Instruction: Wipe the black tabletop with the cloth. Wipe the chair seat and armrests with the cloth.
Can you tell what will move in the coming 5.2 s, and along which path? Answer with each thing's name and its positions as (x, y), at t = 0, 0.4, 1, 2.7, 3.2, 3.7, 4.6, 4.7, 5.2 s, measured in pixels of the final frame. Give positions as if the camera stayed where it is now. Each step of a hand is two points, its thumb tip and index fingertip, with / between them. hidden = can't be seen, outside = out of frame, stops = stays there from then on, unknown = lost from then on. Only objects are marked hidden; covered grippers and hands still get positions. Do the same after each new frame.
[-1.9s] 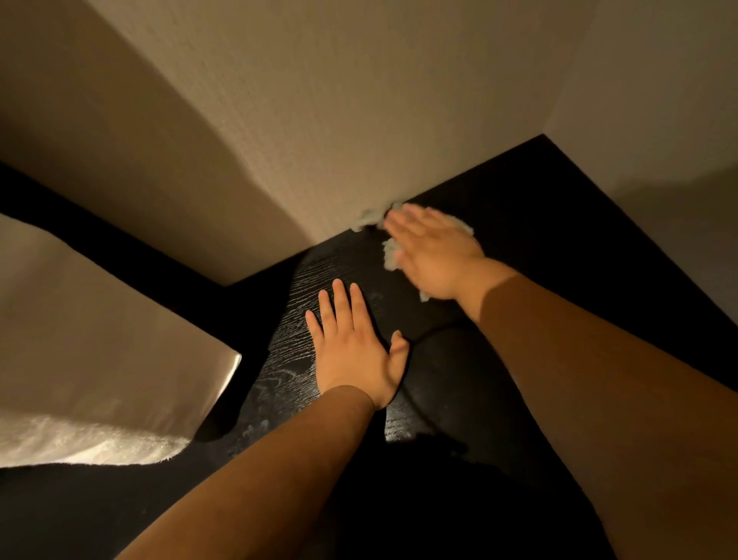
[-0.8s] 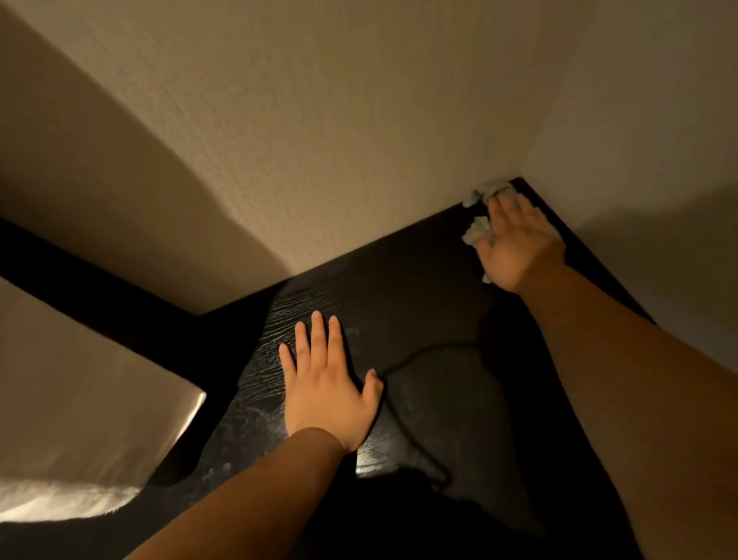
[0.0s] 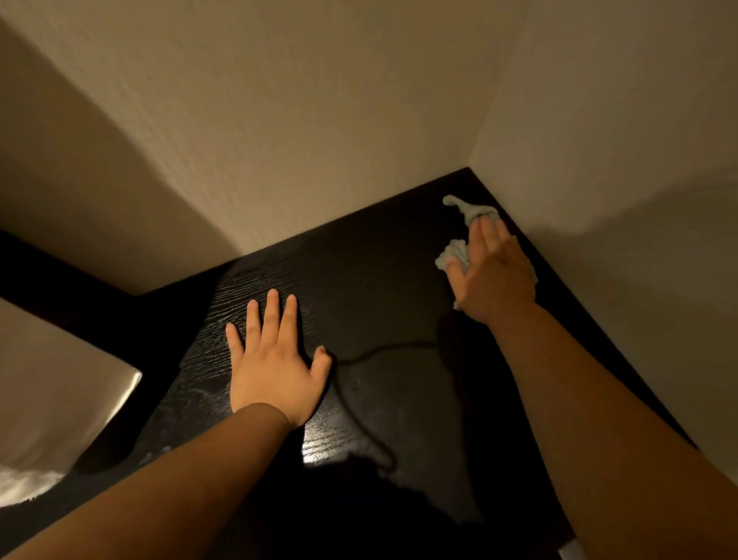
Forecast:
small grey cloth: (467, 237) (507, 273) (551, 376) outside outside outside outside outside outside
left hand: (322, 341)/(288, 294) (322, 341)/(288, 294) (322, 344)/(286, 297) outside outside outside outside outside outside
right hand: (453, 262)/(482, 225) (493, 293)/(532, 260) (527, 398)/(570, 361) outside outside outside outside outside outside

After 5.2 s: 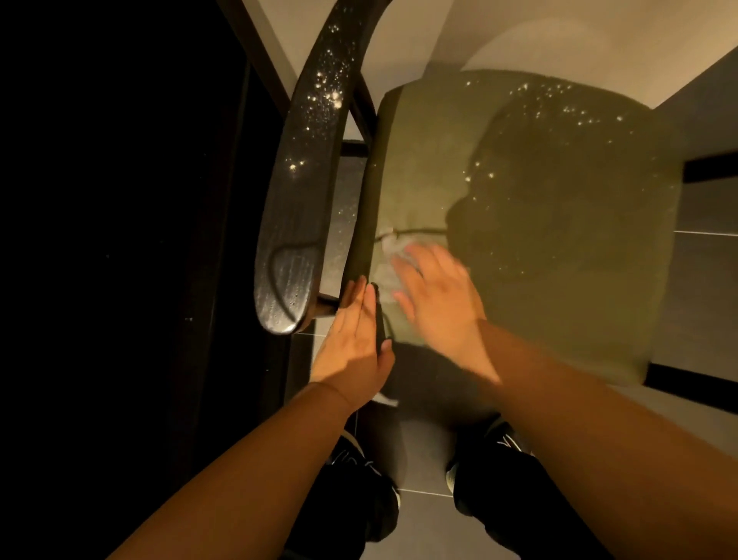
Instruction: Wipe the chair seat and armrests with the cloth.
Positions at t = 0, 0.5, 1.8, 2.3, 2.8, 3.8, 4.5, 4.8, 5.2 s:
small grey cloth: (406, 252) (403, 290) (477, 252) (501, 261) (496, 271) (531, 276) (482, 312) (552, 296) (561, 302)
left hand: (385, 337)/(364, 285) (392, 291)/(373, 255) (421, 291)/(417, 240) (420, 290)/(415, 240) (421, 290)/(417, 240) (422, 287)/(416, 240) (431, 291)/(425, 243) (458, 296)/(461, 248) (459, 297)/(459, 252)
right hand: (398, 290)/(399, 256) (420, 321)/(405, 292) (493, 283)/(489, 262) (502, 283)/(508, 269) (509, 286)/(512, 276) (530, 272)/(551, 287) (473, 327)/(495, 334) (543, 304)/(567, 320) (550, 308)/(574, 325)

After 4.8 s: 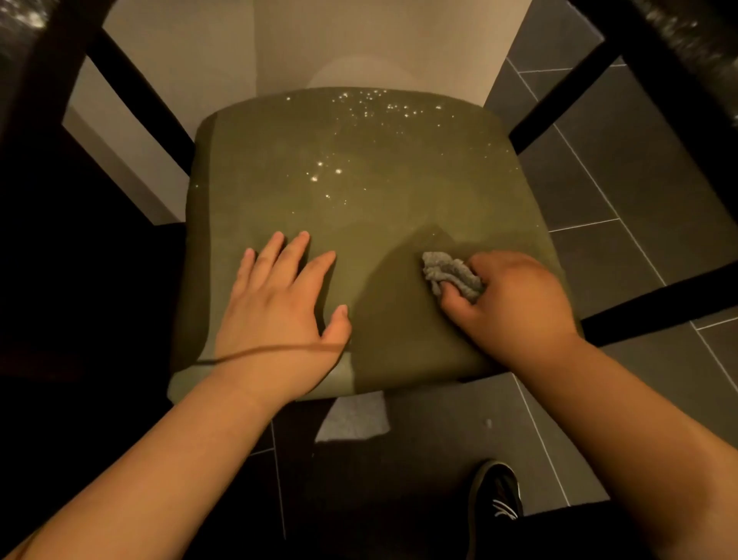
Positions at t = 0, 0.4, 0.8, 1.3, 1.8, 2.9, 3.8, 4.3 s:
small grey cloth: (449, 275) (461, 279) (412, 303) (468, 272) (501, 276) (512, 248) (491, 222) (485, 221)
left hand: (341, 308)/(327, 252) (342, 307)/(327, 257) (343, 310)/(326, 260) (389, 307)/(373, 251) (388, 306)/(368, 256) (388, 306)/(370, 255) (389, 302)/(372, 253) (382, 294)/(361, 247)
right hand: (443, 288)/(476, 297) (453, 291)/(485, 300) (411, 324)/(435, 325) (463, 285)/(487, 295) (484, 310)/(518, 270) (513, 254)/(542, 227) (488, 241)/(504, 215) (481, 231)/(518, 208)

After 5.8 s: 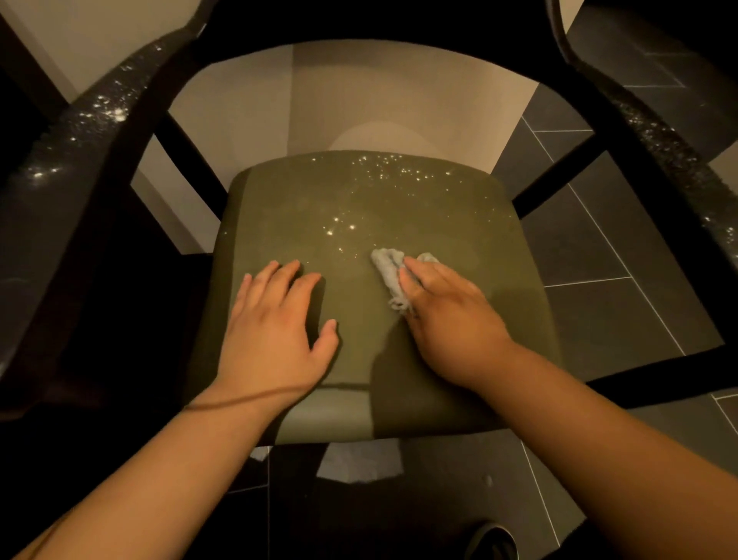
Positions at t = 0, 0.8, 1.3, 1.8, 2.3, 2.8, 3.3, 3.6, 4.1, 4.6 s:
small grey cloth: (395, 275) (414, 230) (382, 223) (348, 221) (320, 213) (282, 225) (252, 230) (270, 267) (279, 252) (264, 304)
left hand: (331, 323)/(312, 281) (325, 321)/(311, 285) (325, 322)/(310, 288) (304, 317)/(264, 275) (291, 319)/(254, 277) (288, 318)/(239, 269) (272, 326)/(195, 291) (269, 326)/(195, 290) (264, 334)/(201, 295) (270, 396)/(225, 334)
right hand: (406, 305)/(404, 269) (422, 239)/(432, 210) (398, 239)/(398, 203) (376, 238)/(364, 200) (348, 228)/(332, 195) (310, 236)/(286, 202) (283, 241)/(253, 206) (258, 284)/(219, 258) (234, 297)/(220, 296) (251, 331)/(223, 290)

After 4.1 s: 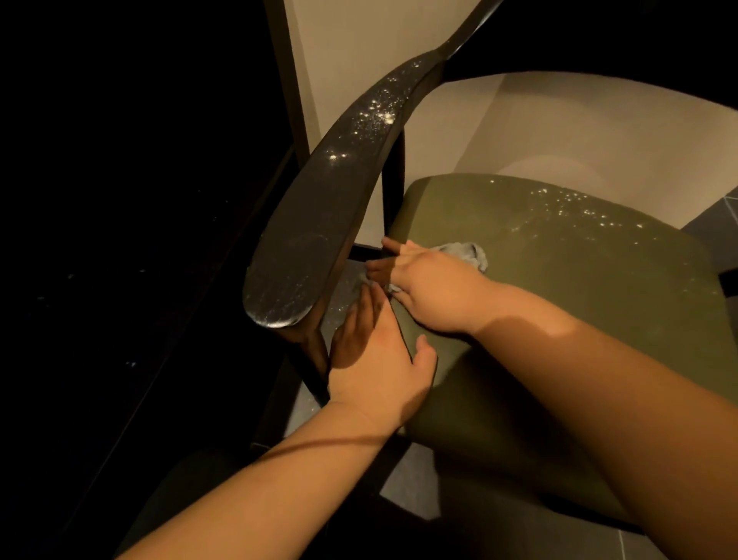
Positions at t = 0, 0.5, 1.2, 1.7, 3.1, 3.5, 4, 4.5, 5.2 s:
small grey cloth: (444, 261) (428, 305) (415, 305) (377, 348) (396, 402) (420, 313) (436, 264) (443, 215) (452, 203)
left hand: (420, 333)/(372, 280) (415, 392)/(383, 320) (386, 443)/(374, 373) (378, 439)/(370, 377) (338, 426)/(333, 422) (418, 377)/(408, 319) (413, 289)/(403, 258) (437, 260)/(418, 225) (442, 262)/(427, 219)
right hand: (394, 290)/(378, 285) (411, 326)/(394, 281) (375, 323)/(366, 311) (373, 356)/(374, 360) (376, 437)/(358, 422) (424, 332)/(421, 311) (447, 279)/(437, 259) (456, 226)/(446, 210) (465, 212)/(454, 198)

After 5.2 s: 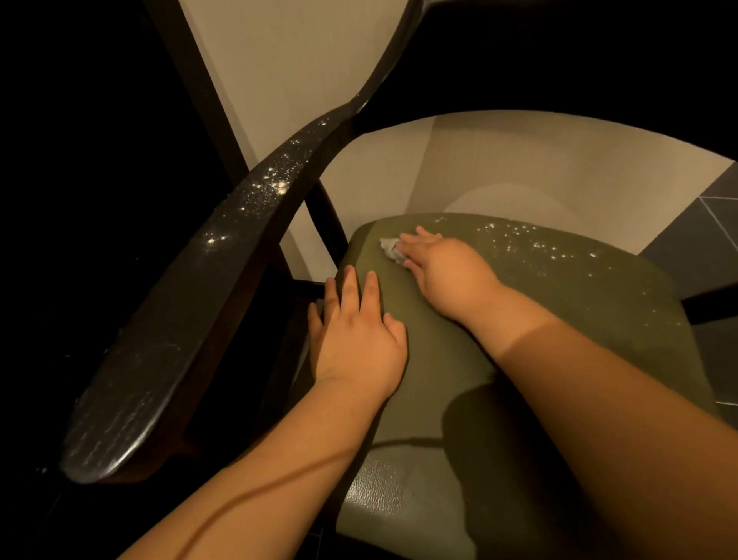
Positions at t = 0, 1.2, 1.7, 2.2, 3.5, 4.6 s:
small grey cloth: (394, 249) (409, 211) (469, 208) (514, 217) (491, 267) (615, 244)
left hand: (385, 316)/(367, 269) (383, 318)/(345, 280) (383, 316)/(349, 278) (387, 314)/(374, 274) (437, 290)/(418, 249) (436, 289)/(417, 250)
right hand: (407, 258)/(397, 243) (421, 215)/(412, 211) (484, 217)/(473, 207) (530, 223)/(522, 216) (514, 293)/(497, 249) (626, 258)/(614, 246)

